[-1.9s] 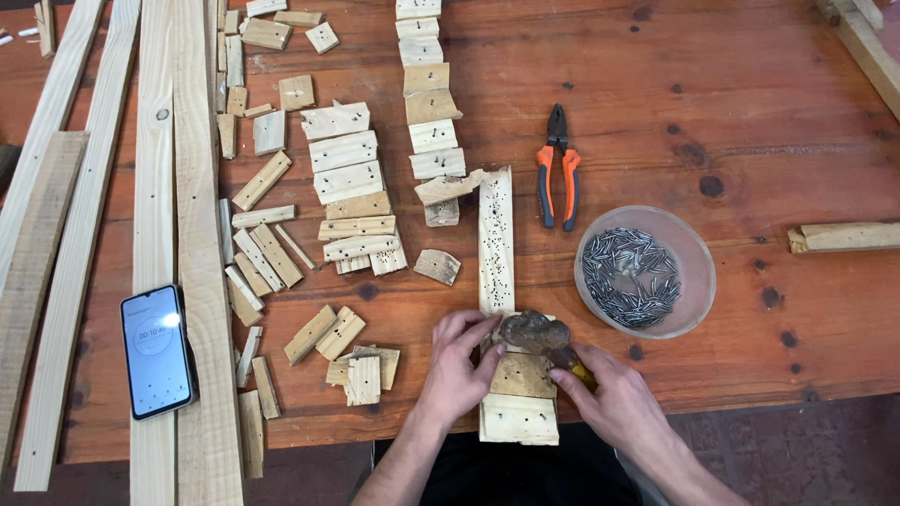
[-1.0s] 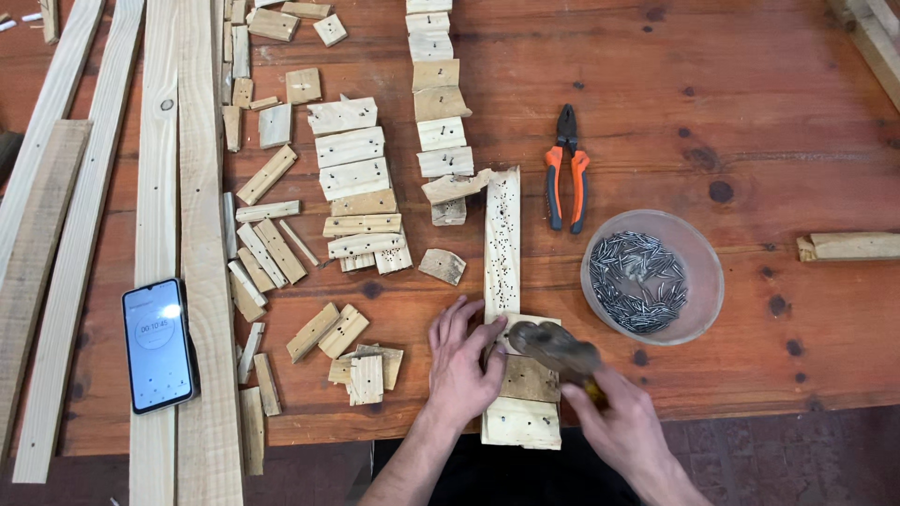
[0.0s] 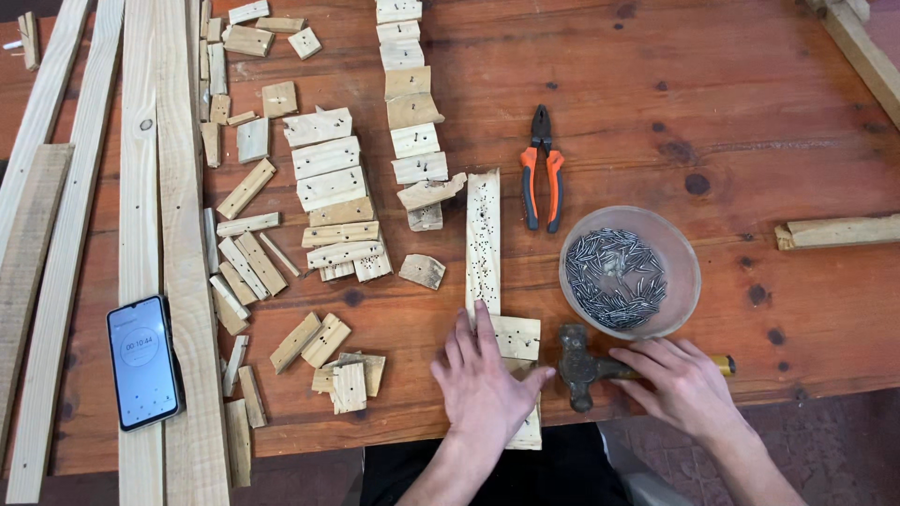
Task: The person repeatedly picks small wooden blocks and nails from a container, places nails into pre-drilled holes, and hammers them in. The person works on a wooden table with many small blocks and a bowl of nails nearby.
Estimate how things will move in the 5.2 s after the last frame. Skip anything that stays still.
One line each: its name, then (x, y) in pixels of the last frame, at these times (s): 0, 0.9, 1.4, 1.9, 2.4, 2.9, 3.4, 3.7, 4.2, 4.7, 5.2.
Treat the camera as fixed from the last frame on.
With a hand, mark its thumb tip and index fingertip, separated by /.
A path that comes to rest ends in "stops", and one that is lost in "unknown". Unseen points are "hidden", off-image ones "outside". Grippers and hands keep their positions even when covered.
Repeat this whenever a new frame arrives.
hammer with yellow handle: (622, 368) (622, 365) (622, 365) (622, 365) (622, 365) (615, 374) (547, 381) (539, 375) (604, 367) (601, 360) (601, 360)
long holed plank with blocks nailed on: (485, 306) (493, 347) (547, 421) (545, 399) (525, 386) (511, 390) (525, 390) (525, 389) (523, 364) (518, 358) (518, 358)
small pale ridged wooden block: (349, 387) (349, 387) (349, 387) (349, 387) (349, 387) (349, 387) (349, 387) (349, 387) (349, 387) (352, 387) (477, 387)
left hand: (553, 368)/(475, 302) (463, 458)/(449, 369) (497, 424)/(551, 412) (471, 380)/(483, 356) (478, 348)/(479, 342) (508, 349)/(469, 304) (493, 353)/(466, 326) (493, 356)/(468, 325) (515, 330)/(460, 299) (368, 414)/(345, 374) (499, 400)/(454, 374)
right hand: (617, 378)/(614, 350) (625, 366)/(620, 348) (598, 463)/(595, 412) (568, 442)/(564, 455) (537, 425)/(564, 456) (609, 392)/(623, 366) (547, 394)/(545, 373) (538, 387)/(544, 370) (607, 387)/(616, 353) (603, 371)/(611, 340) (601, 369)/(606, 340)

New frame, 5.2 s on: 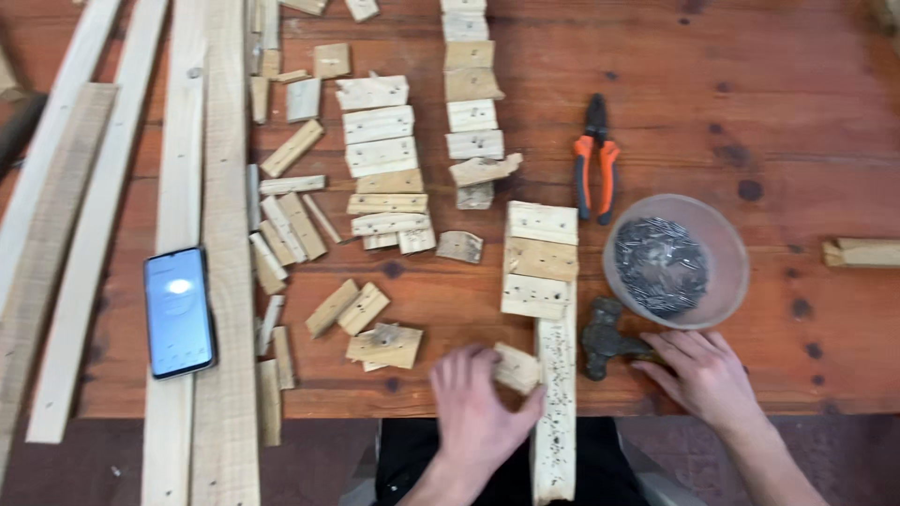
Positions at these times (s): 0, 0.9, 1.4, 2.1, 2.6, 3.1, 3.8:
small pale ridged wooden block: (516, 368) (568, 339) (567, 342) (552, 340) (561, 335) stops
round plastic bowl of nails: (676, 261) (682, 257) (702, 289) (686, 293) stops
small steel nail: hidden hidden hidden hidden hidden (618, 321) (556, 326)
left hand: (539, 382)/(494, 353) (585, 362)/(587, 327) (588, 364)/(584, 327) (573, 367)/(578, 332) (574, 361)/(562, 322) (550, 349)/(548, 328) (551, 348)/(552, 325)
right hand: (637, 363)/(645, 335) (649, 337)/(654, 305) (653, 349)/(647, 319) (646, 309)/(640, 295) (645, 306)/(649, 303) (621, 333)/(617, 326) (573, 343)/(562, 332)

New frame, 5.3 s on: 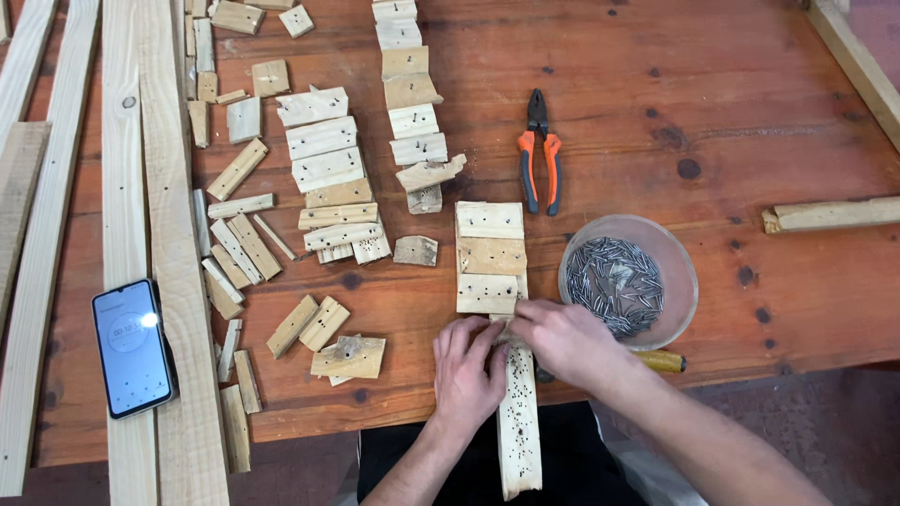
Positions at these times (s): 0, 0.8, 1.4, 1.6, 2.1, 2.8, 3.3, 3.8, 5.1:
hammer with yellow handle: (598, 356) (598, 356) (599, 366) (602, 384) (585, 359) (601, 345) (597, 368) (601, 352) (600, 352)
left hand: (503, 346)/(501, 323) (514, 335)/(512, 324) (512, 332)/(510, 328) (515, 333)/(514, 330) (515, 336)/(511, 332) (524, 351)/(498, 319) (522, 350)/(501, 320) stops
right hand: (529, 340)/(514, 331) (597, 376)/(597, 354) (585, 381)/(593, 350) (602, 394)/(602, 369) (570, 375)/(579, 368) (587, 362)/(585, 348) (590, 386)/(593, 356) (594, 363)/(586, 337) (588, 288)/(574, 275)

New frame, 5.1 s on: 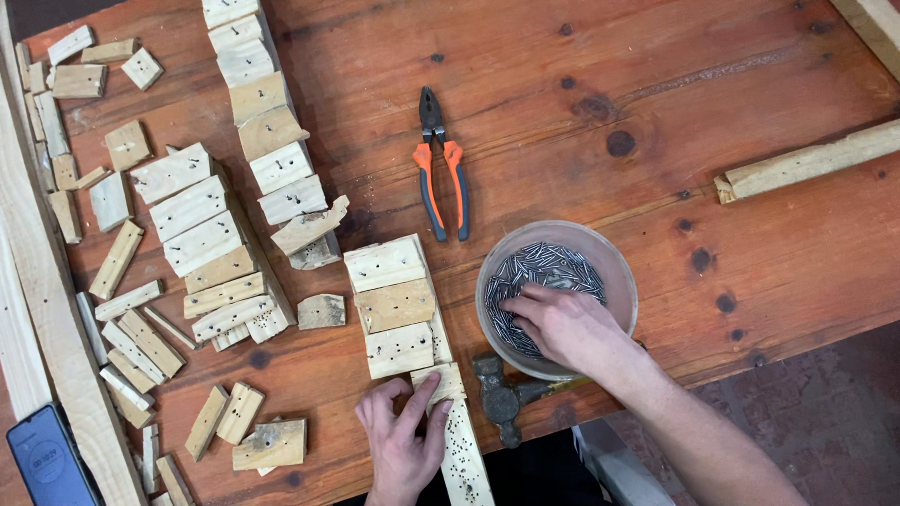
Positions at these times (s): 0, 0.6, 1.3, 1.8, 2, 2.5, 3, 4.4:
small pale ridged wooden block: (439, 384) (438, 385) (421, 401) (400, 410) stops
tan wooden block with grey stain: (270, 444) (270, 444) (270, 444) (270, 444) (277, 445) (420, 451) (445, 431) (435, 405)
small steel nail: hidden (520, 313) (510, 365) (447, 434) (448, 440) (461, 452) (471, 442) (443, 400)
left hand: (448, 403)/(435, 376) (448, 404)/(435, 377) (442, 406)/(428, 382) (289, 486)/(264, 445) (280, 481)/(246, 445) (419, 489)/(395, 468) (454, 470)/(431, 438) (442, 440)/(427, 398)
right hand: (519, 319)/(503, 304) (522, 314)/(513, 311) (515, 368)/(512, 363) (455, 434)/(454, 427) (459, 439)/(458, 431) (469, 453)/(469, 446) (479, 441)/(472, 433) (454, 402)/(449, 396)

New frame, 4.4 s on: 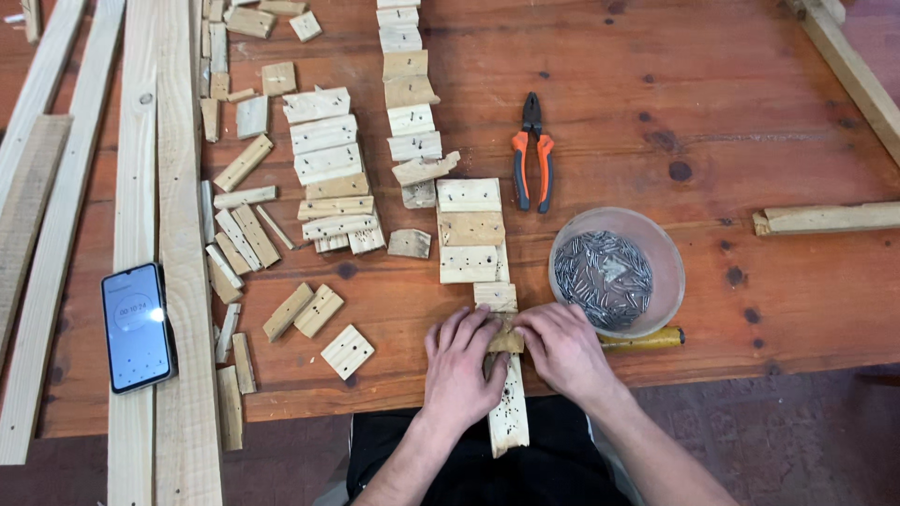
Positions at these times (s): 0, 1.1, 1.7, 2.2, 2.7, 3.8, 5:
hammer with yellow handle: (591, 339) (591, 339) (591, 339) (589, 350) (579, 345) (583, 348) (588, 362)
left hand: (506, 358)/(500, 321) (506, 344)/(507, 332) (509, 339)/(510, 334) (509, 339)/(508, 336) (509, 340)/(503, 338) (522, 355)/(505, 320) (524, 359)/(502, 326)
right hand: (521, 329)/(516, 326) (513, 337)/(509, 326) (582, 349)/(571, 324) (589, 364)/(586, 345) (573, 371)/(580, 342) (571, 370)/(576, 347) (578, 378)/(580, 361)

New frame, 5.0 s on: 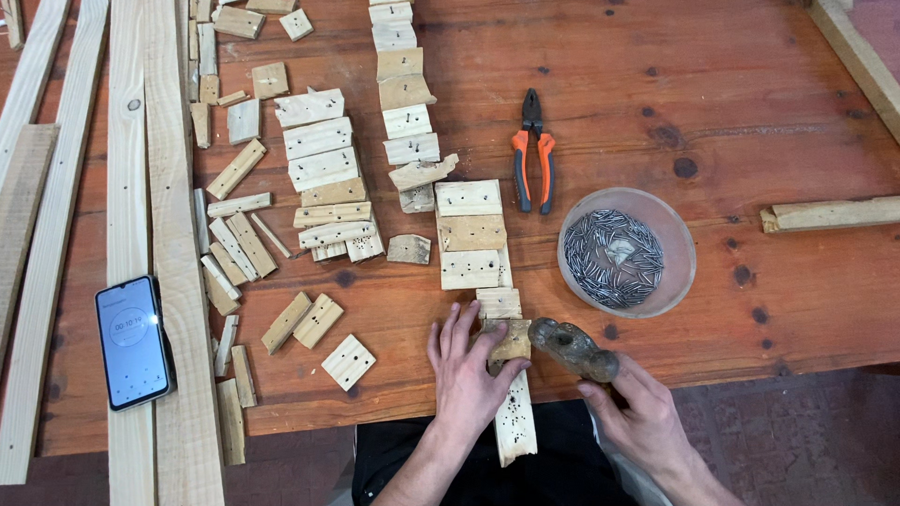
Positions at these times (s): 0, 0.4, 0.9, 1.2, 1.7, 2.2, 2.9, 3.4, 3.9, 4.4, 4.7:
hammer with yellow handle: (593, 367) (585, 361) (596, 357) (598, 351) stops
left hand: (527, 364)/(505, 330) (527, 366)/(500, 323) (447, 376)/(432, 347) (506, 371)/(479, 332) (511, 359)/(478, 320) stops
right hand: (584, 385)/(585, 367) (574, 384)/(580, 354) (586, 370)/(590, 334) (579, 364)/(580, 336) (611, 338)/(612, 322) (629, 312)/(628, 295) (600, 285)/(591, 276) (609, 287)/(598, 274) (588, 289)/(587, 287) (609, 314)/(597, 294) (613, 285)/(610, 276)

